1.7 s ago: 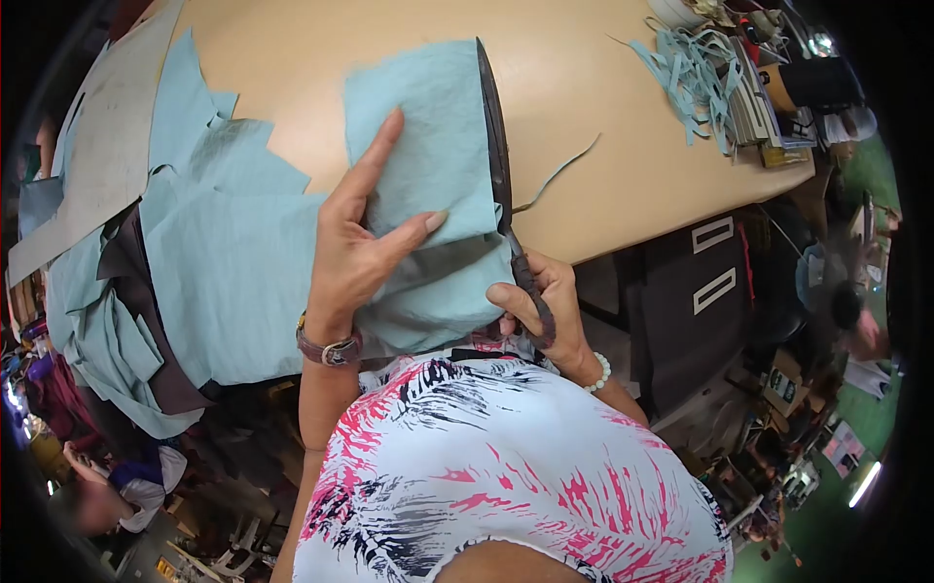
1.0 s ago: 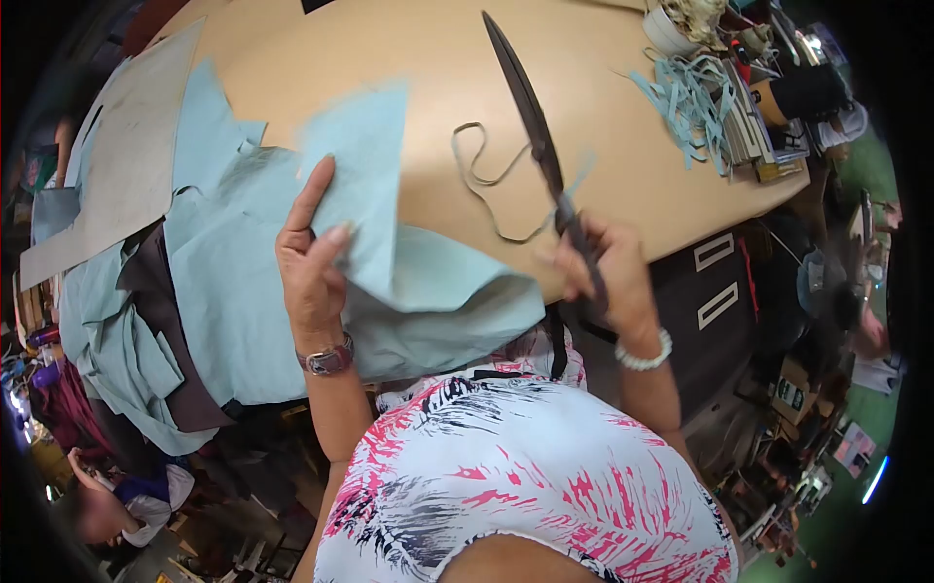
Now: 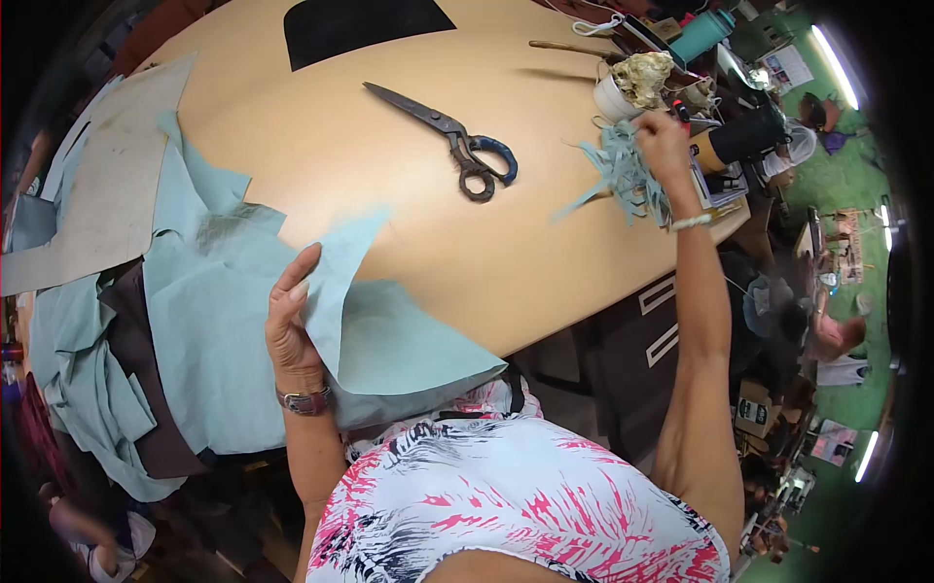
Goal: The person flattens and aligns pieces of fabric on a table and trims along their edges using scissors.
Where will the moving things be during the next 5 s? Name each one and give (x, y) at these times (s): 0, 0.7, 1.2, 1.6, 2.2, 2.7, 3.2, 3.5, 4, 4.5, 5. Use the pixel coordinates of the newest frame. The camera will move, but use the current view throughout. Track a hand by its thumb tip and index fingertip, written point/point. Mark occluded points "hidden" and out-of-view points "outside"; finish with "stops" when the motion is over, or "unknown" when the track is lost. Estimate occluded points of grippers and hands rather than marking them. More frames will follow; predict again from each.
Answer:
large black tailor's scissors: (455, 138) (455, 138) (455, 138) (455, 138) (483, 185) (530, 317) (518, 321) (515, 320) (518, 323) (522, 329) (524, 331)
light blue U-shaped fabric piece: (248, 328) (276, 359) (295, 322) (185, 262) (205, 270) (229, 266) (237, 270) (237, 273) stops
left hand: (298, 282)/(311, 241) (243, 307)/(186, 302) (172, 226)/(160, 205) (330, 193)/(296, 141) (436, 238)/(442, 213) (457, 229)/(464, 215) (466, 255)/(473, 243) (469, 262)/(475, 248) (472, 263)/(475, 251) unknown
right hand: (639, 132)/(630, 122) (327, 190)/(317, 163) (489, 171)/(476, 145) (407, 209)/(411, 183) (516, 236)/(514, 217) (546, 374)/(552, 369) (525, 378)/(536, 378) (518, 373)/(530, 374) (520, 376)/(533, 377) (523, 383)/(540, 385) (527, 384)/(540, 386)

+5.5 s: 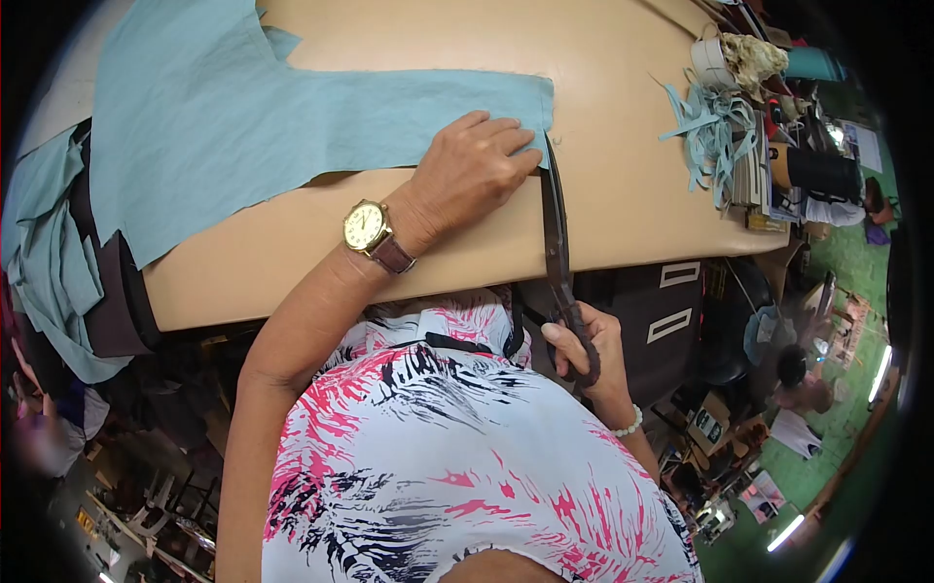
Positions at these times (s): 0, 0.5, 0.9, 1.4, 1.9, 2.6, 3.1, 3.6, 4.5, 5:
large black tailor's scissors: (558, 262) (559, 246) (558, 250) (557, 259) (556, 243) (558, 74) (473, 86) stops
light blue U-shaped fabric piece: (219, 117) (220, 123) (222, 122) (224, 122) (237, 102) (170, 80) (165, 97) (161, 101) (200, 86) (218, 94)
left hand: (518, 165)/(530, 154) (520, 184)/(536, 170) (520, 184)/(537, 172) (520, 195)/(539, 183) (521, 213)/(545, 200) (299, 105)/(328, 110) (224, 158)/(235, 132) (230, 157)/(242, 134) (180, 69)/(151, 63) (181, 82)/(165, 61)
right hand: (544, 327)/(557, 337) (554, 312)/(556, 320) (549, 314)/(556, 322) (543, 327)/(555, 332) (533, 310)/(543, 321) (548, 131)/(581, 135) (453, 29)/(459, 25) outside outside outside

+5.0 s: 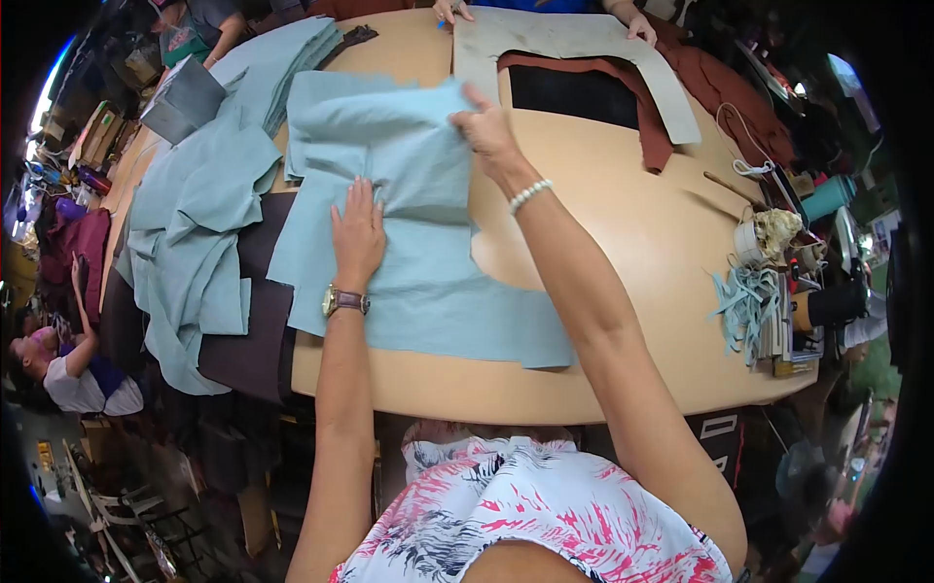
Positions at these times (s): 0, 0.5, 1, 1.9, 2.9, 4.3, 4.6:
large black tailor's scissors: (588, 285) (588, 285) (589, 284) (640, 394) (581, 434) (587, 441) (588, 441)
light blue U-shaped fabric piece: (409, 233) (491, 231) (491, 215) (474, 189) (427, 261) (439, 302) (439, 304)
left hand: (378, 207)/(367, 180) (472, 186)/(476, 151) (492, 246)/(482, 202) (506, 285)/(478, 239) (492, 402)/(486, 385) (545, 435)/(554, 423) (546, 435)/(554, 423)
right hand: (454, 114)/(466, 89) (711, 260)/(740, 245) (605, 340)/(611, 315) (628, 439)/(630, 437) (596, 491)/(600, 485) (600, 506)/(616, 490) (602, 506)/(619, 493)

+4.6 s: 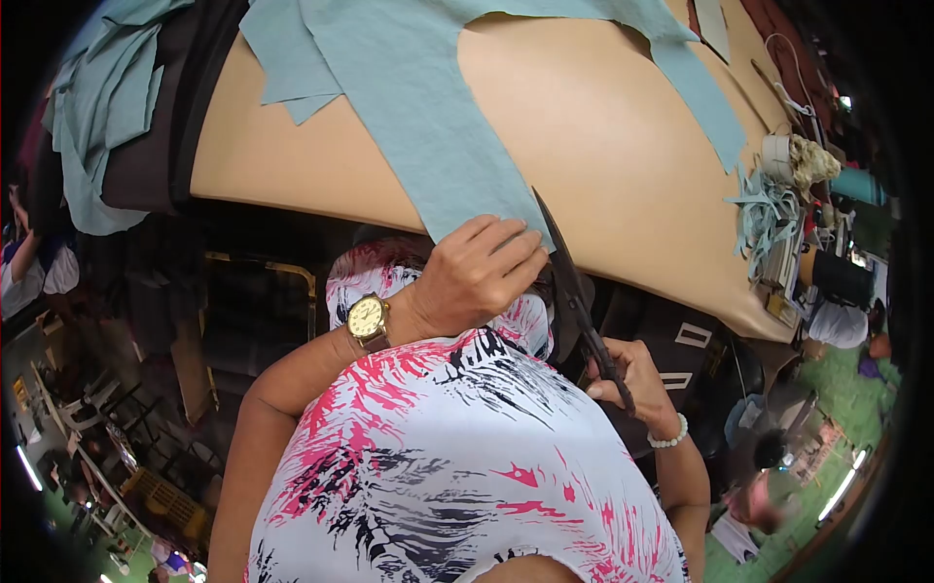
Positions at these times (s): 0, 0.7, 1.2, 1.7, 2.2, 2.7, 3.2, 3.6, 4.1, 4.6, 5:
large black tailor's scissors: (572, 296) (575, 303) (573, 288) (568, 286) (568, 288) (563, 274) (557, 267) (556, 265) (555, 267) (542, 239) (542, 235)
light blue U-shaped fabric piece: (394, 51) (398, 49) (400, 43) (397, 52) (399, 60) (402, 63) (400, 67) (399, 56) (401, 28) (400, 37) (398, 45)
left hand: (523, 269)/(538, 251) (522, 264)/(540, 249) (522, 270)/(538, 255) (523, 275)/(539, 259) (524, 277)/(537, 263) (523, 286)/(539, 275) (527, 291)/(539, 277) (494, 248)/(490, 175) (483, 244)/(495, 198) (480, 251)/(501, 209) (478, 258)/(506, 220)
right hand: (581, 393)/(599, 380) (577, 388)/(603, 383) (579, 383)/(599, 369) (574, 376)/(596, 365) (570, 371)/(596, 367) (565, 365)/(584, 351) (559, 355)/(580, 342) (561, 352)/(585, 349) (565, 357)/(595, 360) (562, 348)/(581, 334) (556, 338)/(580, 328)

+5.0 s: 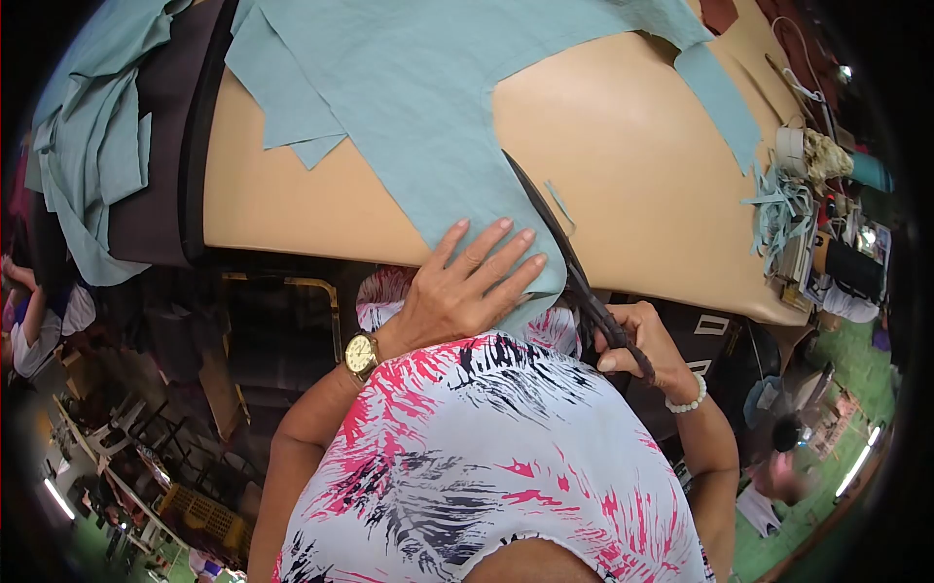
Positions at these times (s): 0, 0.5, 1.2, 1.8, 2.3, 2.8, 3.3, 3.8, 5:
large black tailor's scissors: (572, 265) (574, 271) (569, 258) (565, 258) (565, 257) (563, 264) (565, 290) (574, 305) (546, 177)
light blue U-shaped fabric piece: (409, 73) (411, 75) (410, 79) (411, 83) (412, 89) (422, 91) (431, 85) (434, 83) (464, 90)
left hand: (511, 293)/(538, 259) (512, 294)/(538, 261) (518, 303)/(540, 270) (519, 311)/(543, 277) (520, 314)/(543, 279) (525, 317)/(541, 276) (527, 322)/(548, 280) (529, 329)/(553, 292) (545, 355)/(565, 311)
right hand: (589, 369)/(609, 353) (589, 363)/(615, 359) (589, 355)/(605, 345) (588, 351)/(602, 341) (577, 342)/(598, 345) (568, 339)/(586, 353) (558, 345)/(573, 357) (553, 335)/(567, 352) (548, 334)/(546, 346)

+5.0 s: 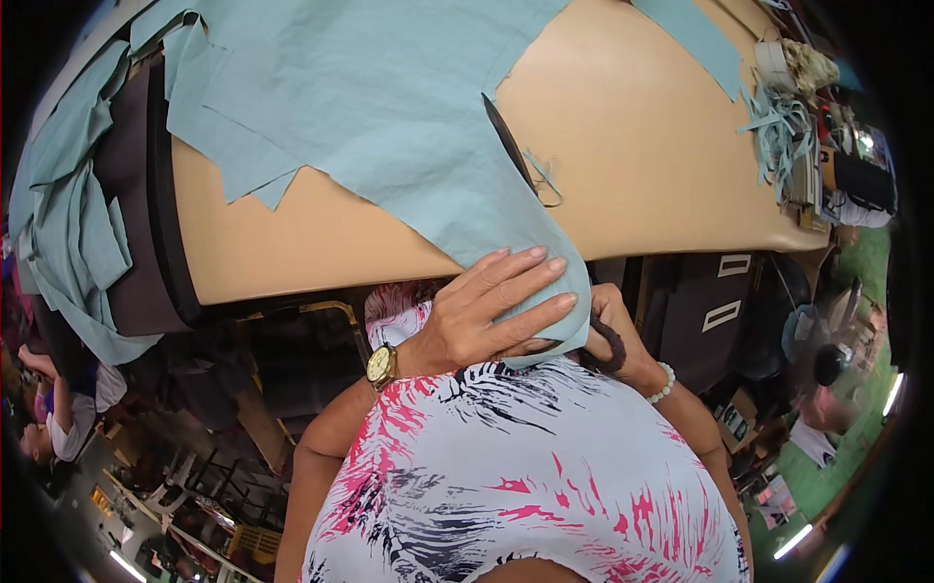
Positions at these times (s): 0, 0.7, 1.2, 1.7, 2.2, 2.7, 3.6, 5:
large black tailor's scissors: (514, 153) (514, 152) (520, 146) (650, 266) (624, 168) (614, 145) (626, 166) (639, 164)
light blue U-shaped fabric piece: (394, 87) (396, 81) (405, 72) (484, 32) (480, 35) (481, 50) (502, 79) (519, 92)
left hand: (550, 348)/(564, 296) (548, 352)/(564, 298) (525, 314)/(535, 238) (553, 176)/(585, 125) (564, 186)/(597, 144) (571, 200)/(605, 157) (579, 230)/(620, 193) (613, 254)/(635, 200)
right hand: (553, 322)/(554, 334) (551, 321)/(547, 334) (557, 324)/(564, 338) (652, 309)/(664, 325) (683, 290)/(662, 311) (661, 291)/(646, 316) (658, 312)/(641, 330) (621, 330)/(606, 296)

